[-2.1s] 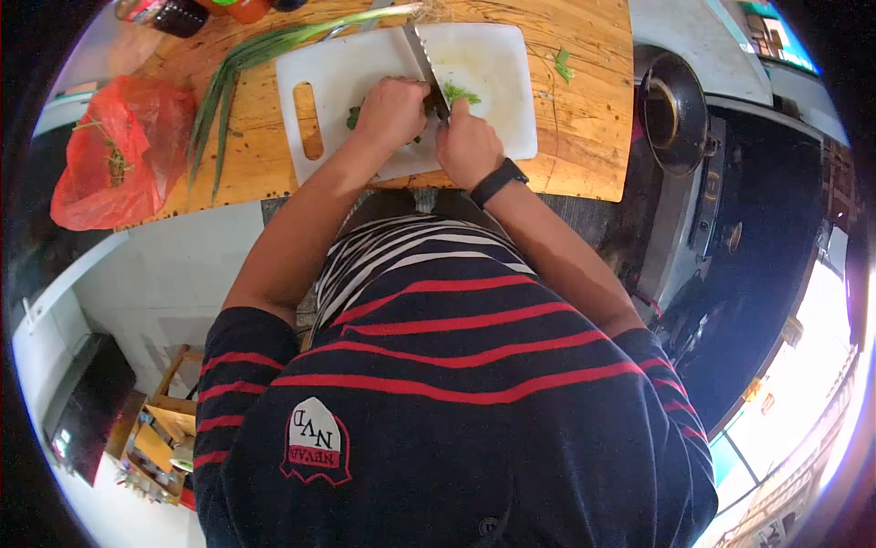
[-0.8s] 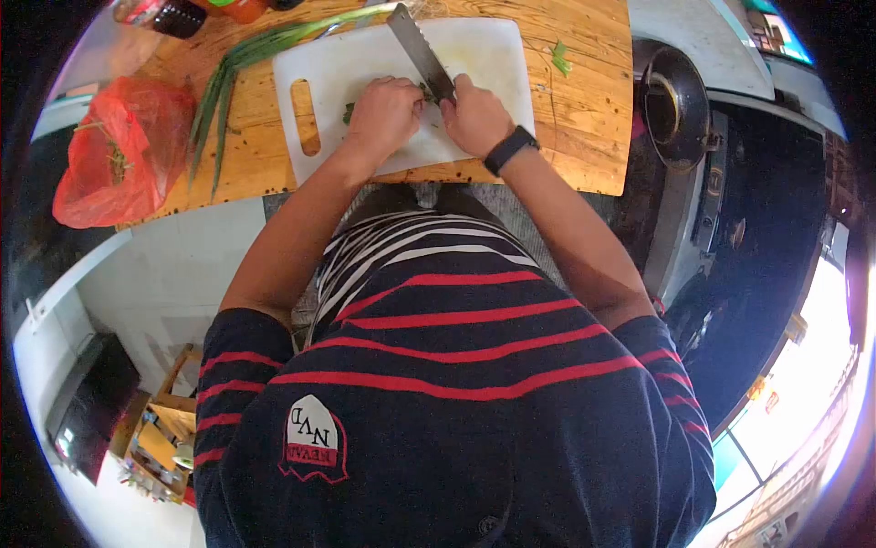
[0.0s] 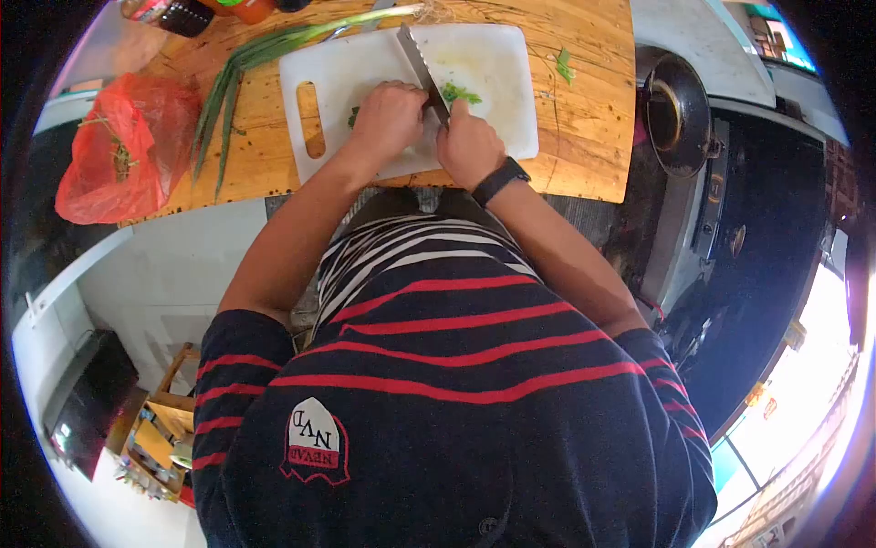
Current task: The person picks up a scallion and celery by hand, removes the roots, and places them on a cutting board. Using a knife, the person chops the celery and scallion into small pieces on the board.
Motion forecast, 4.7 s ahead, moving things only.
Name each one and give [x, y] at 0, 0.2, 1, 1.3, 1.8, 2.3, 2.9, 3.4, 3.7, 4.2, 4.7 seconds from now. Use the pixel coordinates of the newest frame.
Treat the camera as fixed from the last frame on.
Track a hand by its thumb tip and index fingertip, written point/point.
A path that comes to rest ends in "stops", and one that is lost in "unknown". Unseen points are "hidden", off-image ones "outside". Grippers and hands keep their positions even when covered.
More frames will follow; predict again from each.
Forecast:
serrated steel kitchen knife: [426, 78] [424, 73] [423, 74] [442, 78] [443, 78] [445, 79] [433, 70] [427, 64] [426, 66] [423, 68] [429, 70]

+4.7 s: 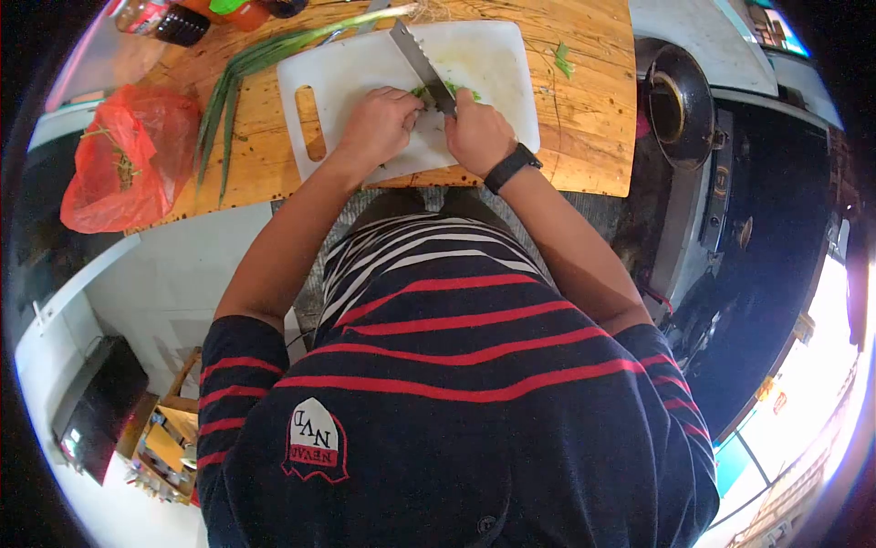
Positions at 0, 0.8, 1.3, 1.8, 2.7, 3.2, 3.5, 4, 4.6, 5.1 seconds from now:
right hand: [453, 115]/[464, 107] [451, 121]/[465, 110] [442, 117]/[459, 109] [436, 111]/[450, 104] [429, 111]/[447, 104] [432, 114]/[446, 107] [445, 114]/[459, 106] [448, 112]/[463, 104] [439, 108]/[453, 100] [435, 109]/[451, 101]

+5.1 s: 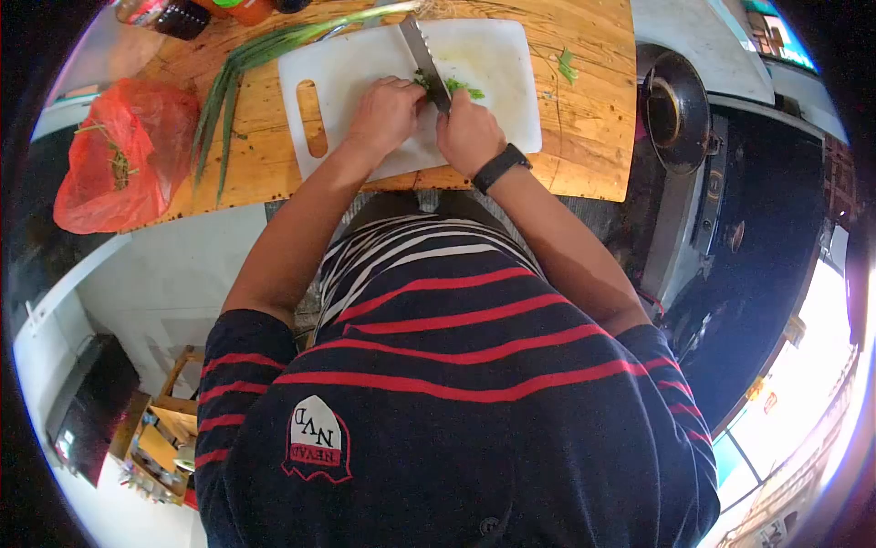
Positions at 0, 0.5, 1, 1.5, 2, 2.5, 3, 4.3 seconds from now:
serrated steel kitchen knife: [427, 66] [422, 68] [427, 71] [424, 67] [413, 64] [411, 64] [414, 67] [409, 71]

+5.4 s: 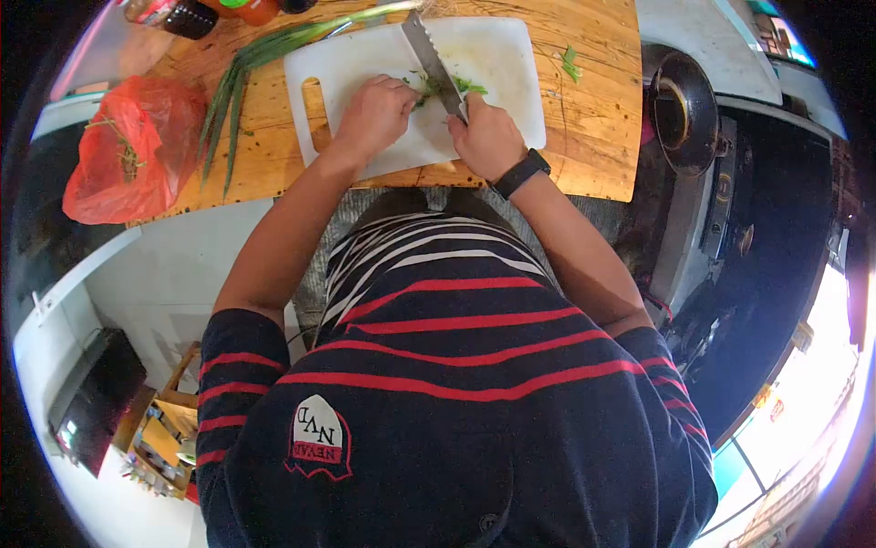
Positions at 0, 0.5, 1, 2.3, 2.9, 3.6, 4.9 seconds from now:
serrated steel kitchen knife: [435, 67] [422, 73] [418, 72] [439, 72] [432, 72] [421, 68] [418, 71]
right hand: [452, 115]/[469, 110] [436, 119]/[454, 116] [434, 118]/[452, 116] [452, 120]/[468, 116] [445, 119]/[463, 117] [435, 112]/[452, 110] [432, 117]/[448, 114]

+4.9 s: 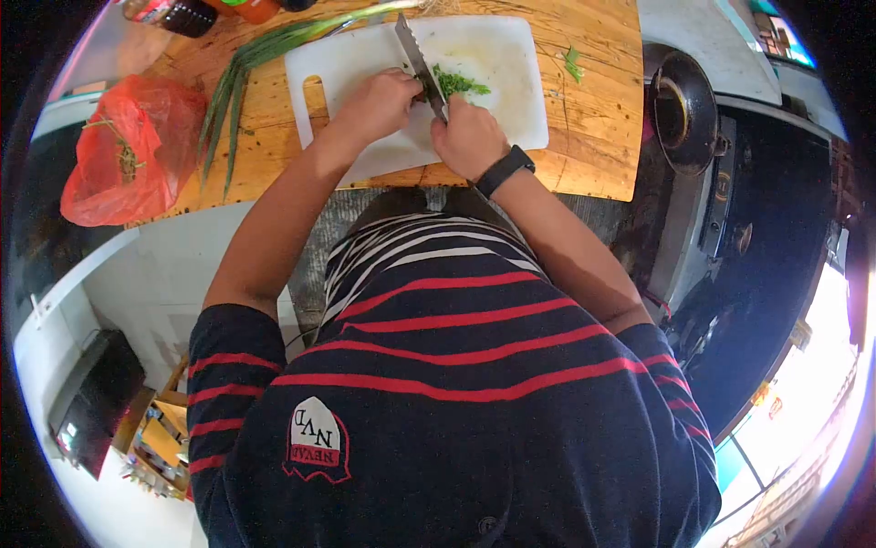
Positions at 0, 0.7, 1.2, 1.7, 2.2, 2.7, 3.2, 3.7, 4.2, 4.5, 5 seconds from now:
serrated steel kitchen knife: [422, 70] [414, 60] [410, 64] [409, 64] [426, 73] [441, 69] [439, 71] [432, 66] [432, 68] [430, 66] [426, 62]
right hand: [437, 117]/[451, 114] [432, 111]/[448, 107] [432, 113]/[447, 110] [431, 113]/[446, 107] [447, 119]/[461, 115] [455, 118]/[472, 115] [450, 119]/[469, 117] [445, 113]/[462, 111] [440, 115]/[458, 111] [442, 114]/[458, 111] [441, 105]/[456, 102]

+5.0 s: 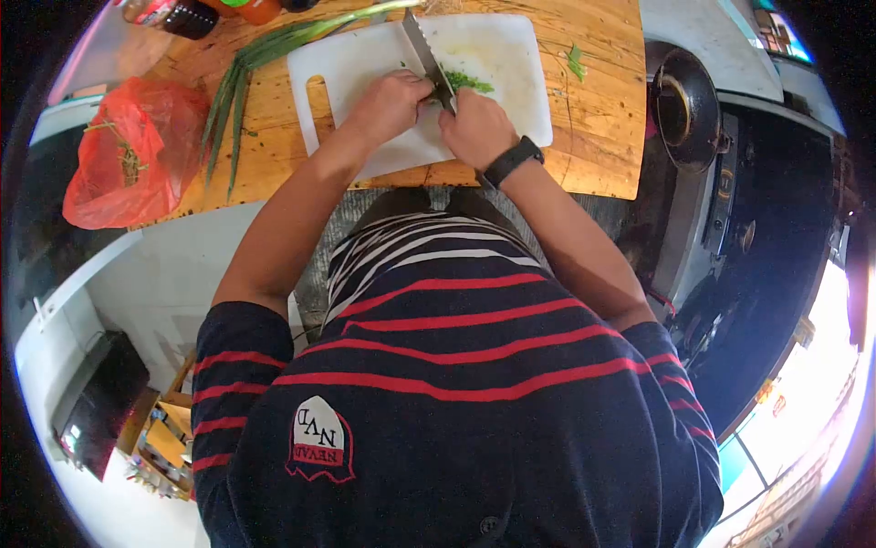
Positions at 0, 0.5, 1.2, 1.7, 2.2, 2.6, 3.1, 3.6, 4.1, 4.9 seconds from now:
bunch of leafy celery: [433, 92] [432, 94] [428, 92] [426, 94] [424, 93] [421, 92] [419, 92] [412, 88] [415, 87] [425, 88]
left hand: [417, 94]/[420, 90] [418, 98]/[418, 95] [411, 97]/[413, 95] [413, 96]/[415, 92] [412, 96]/[415, 92] [412, 100]/[415, 95] [411, 99]/[412, 95] [408, 91]/[416, 83] [409, 89]/[407, 73] [417, 88]/[413, 87]

